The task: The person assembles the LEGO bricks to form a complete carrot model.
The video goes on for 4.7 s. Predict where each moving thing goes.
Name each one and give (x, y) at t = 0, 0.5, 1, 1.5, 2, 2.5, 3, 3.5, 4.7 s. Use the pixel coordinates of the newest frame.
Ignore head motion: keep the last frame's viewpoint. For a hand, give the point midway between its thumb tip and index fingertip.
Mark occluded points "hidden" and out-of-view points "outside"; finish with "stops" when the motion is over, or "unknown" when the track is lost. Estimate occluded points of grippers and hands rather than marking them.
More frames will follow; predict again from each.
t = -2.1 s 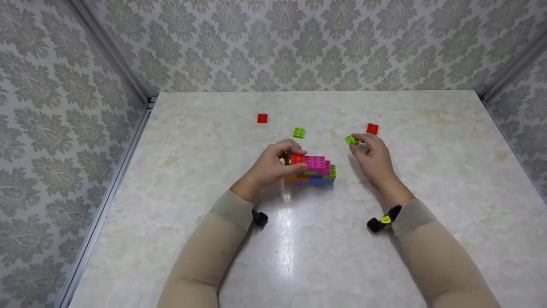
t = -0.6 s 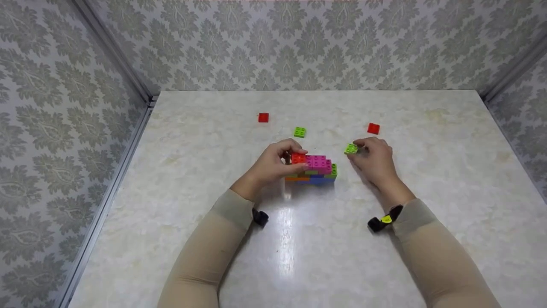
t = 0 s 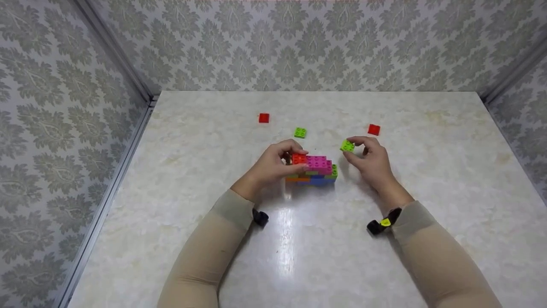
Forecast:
lime green square brick: (347, 146) (336, 150) (327, 159) stops
left hand: (303, 159) (303, 159) (303, 159) (302, 159) (302, 158) (302, 159) (294, 141) (293, 128) (291, 136)
right hand: (340, 145) (329, 149) (319, 158) (316, 158) (316, 159) (315, 165) stops

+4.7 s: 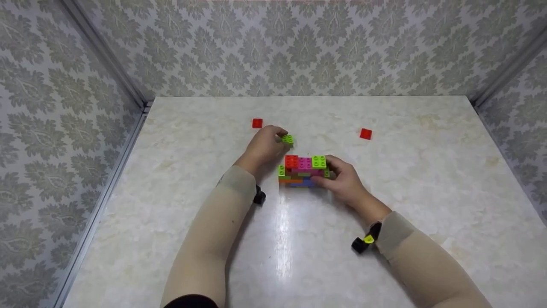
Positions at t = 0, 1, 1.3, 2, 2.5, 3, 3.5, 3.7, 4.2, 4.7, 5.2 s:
lime green square brick: (289, 139) (297, 138) (304, 152) (306, 160) stops
left hand: (284, 141) (294, 139) (302, 152) (306, 161) (304, 164) (303, 164) (266, 136) (253, 128) (252, 121) (254, 121) (255, 125)

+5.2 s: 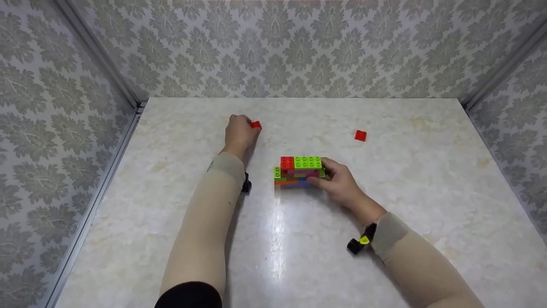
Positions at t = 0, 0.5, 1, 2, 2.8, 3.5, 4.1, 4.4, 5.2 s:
red square brick: (256, 125) (256, 127) (256, 133) (278, 156) (280, 160) stops
left hand: (250, 126) (253, 126) (255, 133) (277, 158) (279, 162) (282, 161) (288, 172) stops
right hand: (302, 168) (301, 168) (301, 169) (302, 168) (302, 168) (301, 168) (301, 168) (313, 165) (356, 132)

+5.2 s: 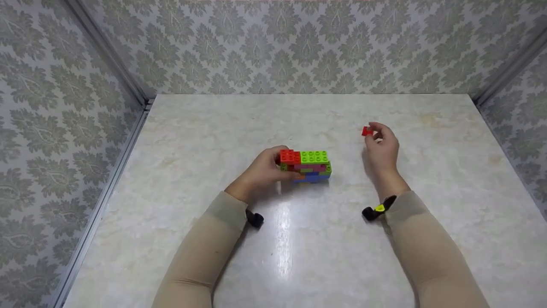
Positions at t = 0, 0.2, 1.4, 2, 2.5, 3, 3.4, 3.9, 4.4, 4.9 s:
red square brick: (368, 131) (367, 131) (361, 133) (349, 139) (339, 143) (333, 144) (334, 145) (328, 153) stops
right hand: (363, 128) (365, 126) (356, 129) (340, 136) (330, 141) (326, 143) (324, 144) (320, 152) stops

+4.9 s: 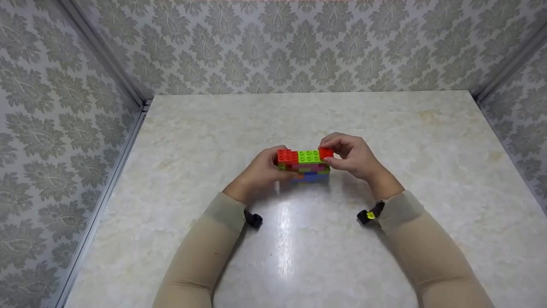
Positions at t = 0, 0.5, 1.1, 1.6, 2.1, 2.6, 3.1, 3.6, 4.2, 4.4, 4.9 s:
multicolored LEGO model: (304, 167) (305, 167) (305, 167) (305, 167) (305, 166) (305, 167) (305, 166) (305, 155) (306, 143) (305, 140) (305, 137)
lime green square brick: (316, 157) (316, 157) (316, 157) (316, 157) (317, 156) (317, 157) (317, 156) (317, 141) (318, 126) (316, 122) (318, 119)
lime green square brick: (305, 157) (305, 157) (305, 157) (305, 157) (306, 156) (306, 157) (305, 156) (306, 141) (307, 126) (304, 122) (306, 119)
red square brick: (285, 155) (285, 155) (285, 155) (285, 155) (285, 155) (285, 155) (285, 155) (286, 138) (287, 122) (285, 118) (286, 115)
red square brick: (326, 153) (326, 154) (326, 154) (327, 154) (326, 154) (327, 154) (326, 154) (326, 138) (326, 122) (323, 118) (324, 115)
left hand: (294, 167) (294, 168) (294, 168) (294, 168) (294, 168) (290, 168) (286, 168) (281, 156) (281, 144) stops
right hand: (317, 153) (317, 154) (317, 154) (313, 154) (317, 168) (317, 168) (315, 167) (315, 153) (319, 143) stops

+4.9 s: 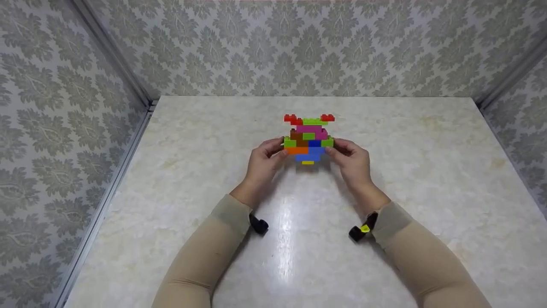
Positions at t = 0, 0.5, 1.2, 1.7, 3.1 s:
red square brick: (290, 118) (291, 117) (292, 120) (291, 122) (292, 131)
red square brick: (327, 118) (328, 117) (327, 120) (326, 122) (324, 131)

